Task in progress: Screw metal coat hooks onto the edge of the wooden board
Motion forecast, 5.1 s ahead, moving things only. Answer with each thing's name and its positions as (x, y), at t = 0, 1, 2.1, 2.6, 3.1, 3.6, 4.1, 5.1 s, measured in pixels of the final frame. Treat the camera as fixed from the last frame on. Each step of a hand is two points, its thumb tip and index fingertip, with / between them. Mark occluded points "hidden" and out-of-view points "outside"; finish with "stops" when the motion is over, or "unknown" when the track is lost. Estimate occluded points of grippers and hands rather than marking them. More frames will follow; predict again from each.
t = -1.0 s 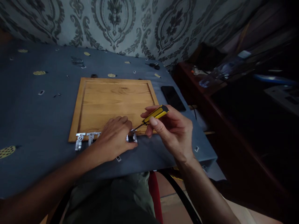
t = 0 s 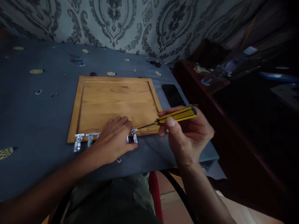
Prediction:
yellow and black screwdriver: (170, 118) (150, 118) hidden (150, 119) stops
left hand: (134, 141)/(131, 133) (139, 146)/(132, 133) (138, 144)/(137, 128) (136, 144)/(131, 133) (138, 145)/(132, 132) (138, 144)/(135, 124) (135, 142)/(131, 132) (134, 143)/(131, 134)
right hand: (164, 116)/(166, 116) (144, 107)/(145, 103) (58, 76)/(62, 71) (124, 96)/(122, 97) (98, 99)/(95, 100) (79, 98)/(81, 93) (88, 96)/(87, 98) (141, 131)/(140, 126)

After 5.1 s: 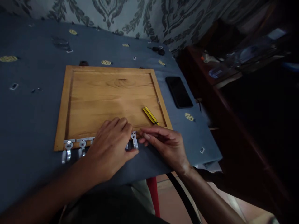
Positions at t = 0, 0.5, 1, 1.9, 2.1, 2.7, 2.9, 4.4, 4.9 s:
yellow and black screwdriver: (151, 117) (151, 117) (151, 117) (151, 117) (151, 117) (151, 117) (151, 117) (199, 120) (171, 126)
right hand: (142, 136)/(141, 130) (138, 139)/(135, 138) (137, 139)/(133, 139) (137, 141)/(133, 141) (136, 140)/(132, 141) (136, 140)/(134, 139) (135, 139)/(133, 139) (181, 121)/(187, 118) (158, 131)/(164, 127)

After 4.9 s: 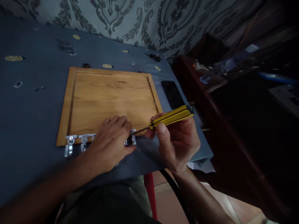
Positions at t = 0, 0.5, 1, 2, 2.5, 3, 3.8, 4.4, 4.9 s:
yellow and black screwdriver: (166, 119) (162, 120) (162, 127) (159, 126) (159, 124) (159, 127) (159, 132) (161, 134) (158, 134)
right hand: (156, 124)/(160, 121) (148, 125)/(158, 123) (146, 132)/(158, 125) (148, 131)/(149, 118) (154, 126)/(155, 111) (159, 132)/(162, 109) (157, 135)/(164, 122) (160, 131)/(160, 115) (165, 135)/(156, 116)

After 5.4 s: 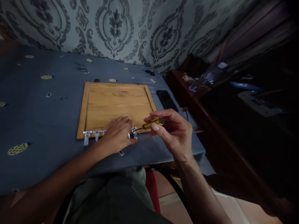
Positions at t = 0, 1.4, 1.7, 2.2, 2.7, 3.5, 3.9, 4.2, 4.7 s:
yellow and black screwdriver: (150, 124) (154, 117) (153, 117) (154, 117) (153, 116) (151, 117) stops
right hand: (148, 124)/(149, 115) (155, 114)/(154, 111) (155, 114)/(154, 111) (155, 114)/(153, 111) (155, 113)/(154, 111) (152, 115)/(155, 106) (152, 117)/(150, 111) (152, 115)/(154, 112) (149, 118)/(153, 108)

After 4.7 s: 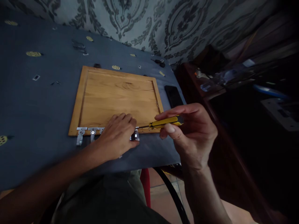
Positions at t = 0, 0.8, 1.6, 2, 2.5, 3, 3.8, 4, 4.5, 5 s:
yellow and black screwdriver: (162, 123) (165, 121) (163, 118) (161, 119) (161, 120) (169, 122) (164, 122) (162, 125) stops
right hand: (163, 124)/(170, 111) (163, 122)/(166, 115) (163, 120)/(165, 109) (162, 122)/(163, 107) (158, 122)/(162, 113) (171, 122)/(176, 115) (164, 124)/(168, 110) (162, 128)/(165, 117) (158, 128)/(162, 119) (161, 129)/(165, 118)

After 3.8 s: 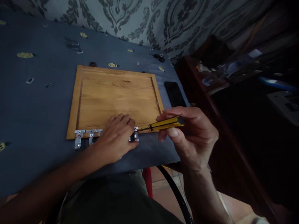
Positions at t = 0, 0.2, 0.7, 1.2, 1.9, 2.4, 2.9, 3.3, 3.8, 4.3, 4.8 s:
yellow and black screwdriver: (163, 125) (160, 128) (160, 128) (161, 128) (163, 125) (162, 125) (161, 123) (159, 122) (160, 123) (171, 124) (167, 125)
right hand: (162, 127)/(166, 112) (160, 131)/(163, 120) (156, 131)/(160, 121) (159, 131)/(163, 120) (160, 125)/(163, 120) (158, 128)/(157, 121) (152, 126)/(156, 119) (146, 125)/(158, 125) (152, 123)/(161, 120) (167, 121)/(173, 122) (158, 123)/(167, 123)

